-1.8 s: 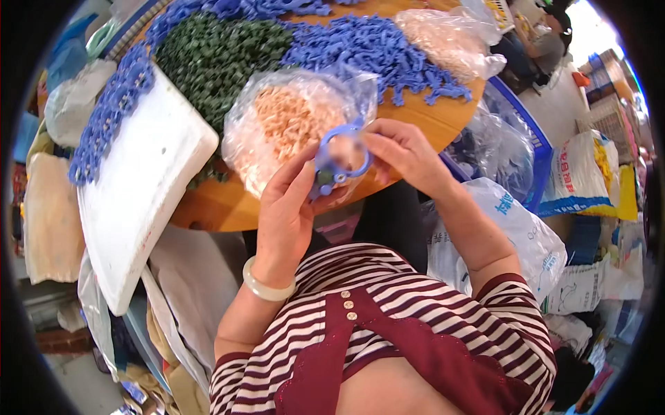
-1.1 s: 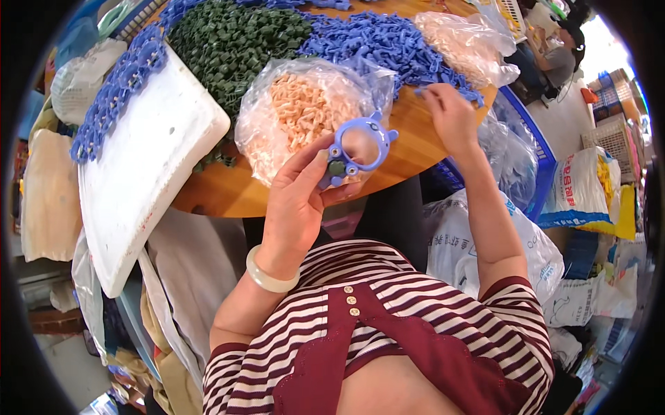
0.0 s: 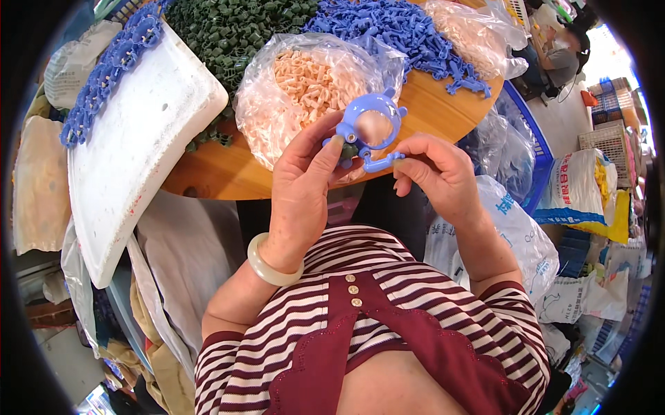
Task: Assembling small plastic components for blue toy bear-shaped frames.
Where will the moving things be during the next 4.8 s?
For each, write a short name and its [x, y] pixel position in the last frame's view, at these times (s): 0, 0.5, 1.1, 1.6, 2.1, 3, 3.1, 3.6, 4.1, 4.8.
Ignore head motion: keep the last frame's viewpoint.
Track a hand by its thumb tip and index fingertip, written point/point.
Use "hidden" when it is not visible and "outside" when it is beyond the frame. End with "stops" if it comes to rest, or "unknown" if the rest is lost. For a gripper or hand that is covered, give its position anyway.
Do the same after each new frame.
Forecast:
blue bear-shaped frame: [366, 128] [367, 126] [357, 121] [341, 117] [345, 118] [358, 125] [358, 124] [358, 127] [357, 127] [355, 131]
blue plastic toy arm: [382, 163] [384, 160] [373, 150] [357, 142] [361, 143] [377, 162] [377, 162] [378, 163] [375, 162] [364, 163]
left hand: [334, 139]/[341, 115] [338, 142]/[341, 115] [330, 144]/[333, 118] [309, 136]/[318, 115] [309, 134]/[322, 113] [328, 140]/[342, 118] [328, 141]/[342, 118] [330, 142]/[341, 122] [335, 148]/[340, 123] [339, 157]/[339, 126]
right hand: [400, 163]/[393, 159] [402, 157]/[395, 153] [385, 148]/[385, 139] [408, 115]/[399, 112] [443, 95]/[442, 87] [388, 153]/[385, 136] [386, 153]/[382, 135] [379, 151]/[376, 135] [382, 144]/[376, 124] [370, 160]/[358, 113]

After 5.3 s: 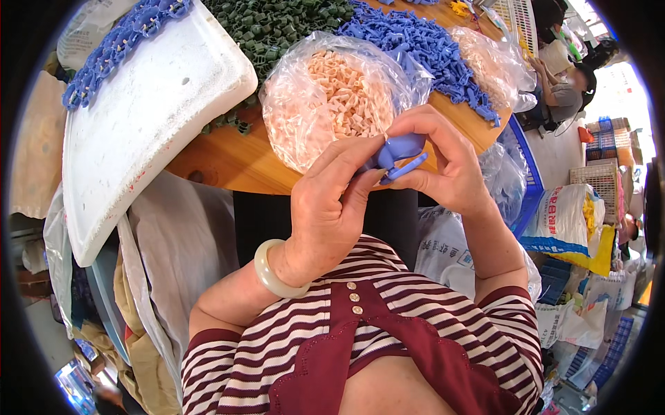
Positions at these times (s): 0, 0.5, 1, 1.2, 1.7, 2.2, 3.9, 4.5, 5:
blue bear-shaped frame: [395, 150] [395, 143] [395, 150] [395, 144] [360, 103] [73, 110] hidden [355, 61] [300, 182]
blue plastic toy arm: [389, 182] [395, 180] [393, 181] [393, 171] [369, 141] hidden hidden hidden hidden
left hand: [373, 170]/[381, 140] [370, 154]/[373, 124] [370, 167]/[374, 130] [373, 160]/[378, 122] [325, 103]/[333, 81] [68, 102]/[72, 94] [161, 36]/[172, 27] outside [248, 144]/[322, 143]
right hand: [391, 189]/[393, 133] [394, 174]/[393, 116] [404, 182]/[413, 140] [404, 176]/[408, 152] [435, 138]/[441, 103] [445, 120]/[441, 111] outside [392, 47]/[384, 65] [307, 135]/[284, 109]

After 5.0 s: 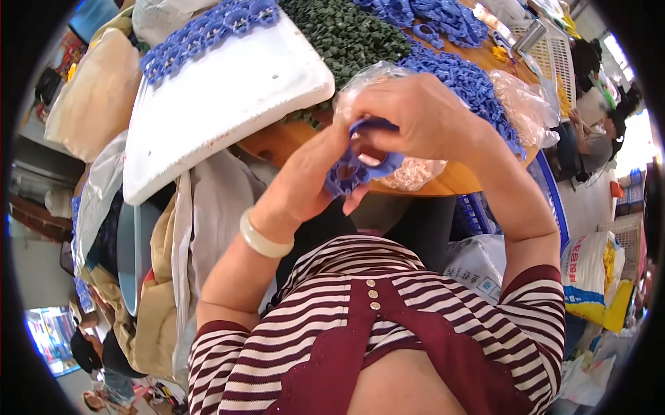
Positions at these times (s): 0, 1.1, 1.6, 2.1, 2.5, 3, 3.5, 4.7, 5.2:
blue bear-shaped frame: [362, 161] [301, 171] [334, 161] [342, 157] [346, 160] [345, 161] [351, 157] [363, 168] [363, 169]
blue bear-shaped frame piece's green button: hidden [334, 160] [359, 172] [355, 181] [352, 184] [350, 184] [353, 182] [359, 191] [358, 194]
small peach plastic connector: hidden hidden hidden hidden hidden hidden hidden [405, 159] [365, 183]
left hand: [335, 121]/[381, 137] [268, 164]/[303, 154] [299, 153]/[332, 141] [310, 151]/[339, 138] [317, 159]/[342, 139] [318, 161]/[340, 140] [320, 155]/[350, 141] [326, 152]/[365, 147] [332, 157]/[364, 154]
right hand: [372, 130]/[358, 108] [347, 164]/[333, 152] [360, 183]/[360, 174] [358, 192]/[362, 183] [354, 195]/[357, 185] [362, 198]/[354, 186] [365, 201]/[357, 185] [407, 162]/[404, 151] [380, 193]/[375, 183]

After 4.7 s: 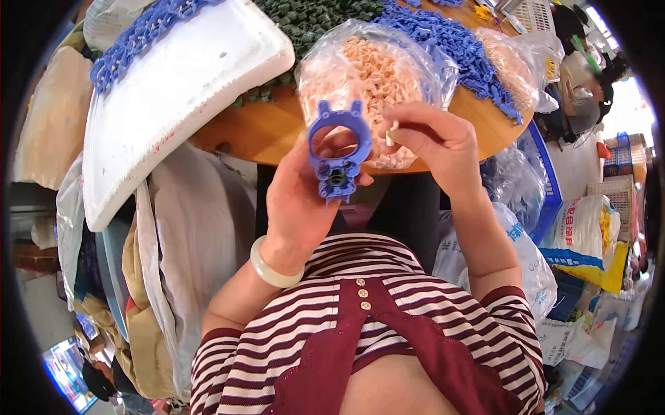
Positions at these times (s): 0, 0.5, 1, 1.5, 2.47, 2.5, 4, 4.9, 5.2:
blue bear-shaped frame: [339, 149] [340, 151] [336, 152] [342, 150] [335, 156] [333, 155] [408, 153] [407, 155] [413, 157]
blue bear-shaped frame piece's green button: [337, 178] [337, 182] [332, 186] [333, 186] [334, 187] [334, 186] [401, 179] [399, 181] [405, 181]
small peach plastic connector: [391, 134] [344, 169] [330, 175] [329, 176] [328, 177] [325, 177] [393, 168] [391, 170] [396, 171]
left hand: [291, 136]/[339, 123] [299, 140]/[339, 132] [299, 140]/[336, 135] [316, 151]/[336, 123] [303, 151]/[335, 128] [299, 149]/[334, 128] [375, 127]/[412, 129] stops
right hand: [394, 136]/[389, 123] [364, 179]/[356, 168] [349, 184]/[344, 175] [348, 186]/[340, 173] [350, 177]/[345, 166] [352, 176]/[347, 166] [529, 66]/[526, 60] [444, 155]/[441, 143] [445, 160]/[445, 148]

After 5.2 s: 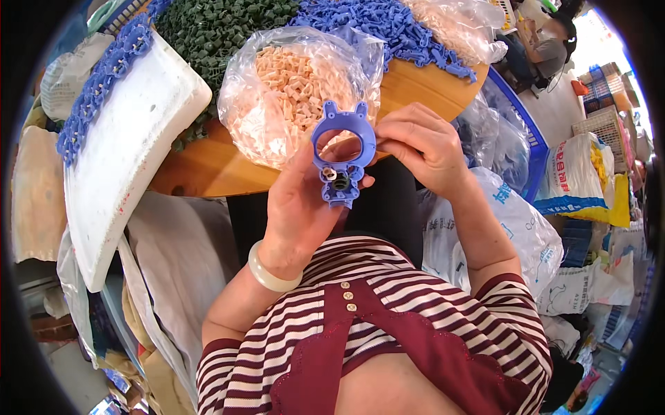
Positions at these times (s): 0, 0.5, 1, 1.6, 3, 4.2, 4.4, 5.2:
blue bear-shaped frame: [343, 154] [336, 151] [344, 155] [345, 162] [346, 169] [347, 169] [346, 172] [331, 155]
blue bear-shaped frame piece's green button: [341, 182] [335, 180] [341, 184] [341, 191] [341, 197] [340, 197] [341, 202] hidden
small peach plastic connector: [329, 173] [324, 173] [331, 176] [332, 181] [336, 188] [335, 188] [336, 192] [323, 181]
small peach plastic connector: [380, 138] [391, 139] [383, 161] [357, 183] [355, 187] [354, 187] [352, 184] [344, 172]
left hand: [295, 141]/[339, 124] [291, 141]/[333, 124] [301, 144]/[340, 126] [307, 145]/[349, 131] [312, 150]/[350, 144] [311, 149]/[349, 143] [314, 155]/[354, 150] [299, 152]/[323, 127]
right hand: [385, 145]/[379, 133] [394, 141]/[384, 129] [396, 147]/[385, 139] [385, 193]/[370, 191] [382, 194]/[366, 188] [380, 187]/[362, 184] [378, 190]/[357, 188] [348, 180]/[354, 163]

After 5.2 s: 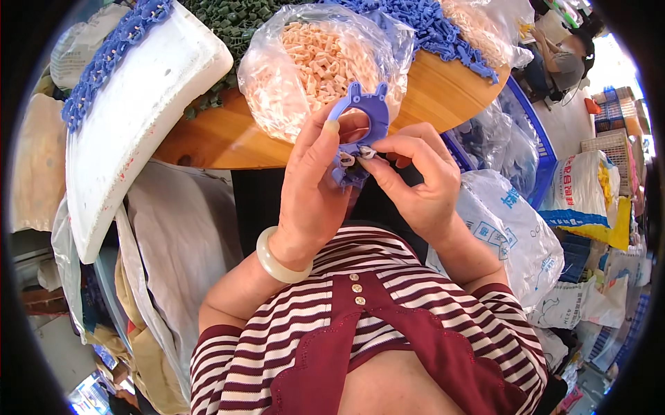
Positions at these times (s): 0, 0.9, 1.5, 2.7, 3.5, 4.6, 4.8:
blue bear-shaped frame: [356, 133] [354, 134] [368, 147] [401, 150] [398, 141] [394, 131] [398, 133]
blue bear-shaped frame piece's green button: hidden [353, 164] [361, 179] hidden [386, 156] [374, 146] [378, 146]
small peach plastic connector: [367, 153] [369, 156] [377, 171] hidden hidden hidden hidden
left hand: [324, 125]/[350, 105] [308, 123]/[354, 106] [318, 121]/[374, 117] [386, 195]/[407, 158] [370, 148]/[389, 135] [349, 139]/[372, 124] [355, 141]/[377, 126]
right hand: [369, 161]/[379, 144] [373, 164]/[375, 150] [410, 131]/[411, 99] [425, 113]/[404, 144] [417, 130]/[426, 146] [440, 67]/[439, 53] [443, 70]/[443, 61]

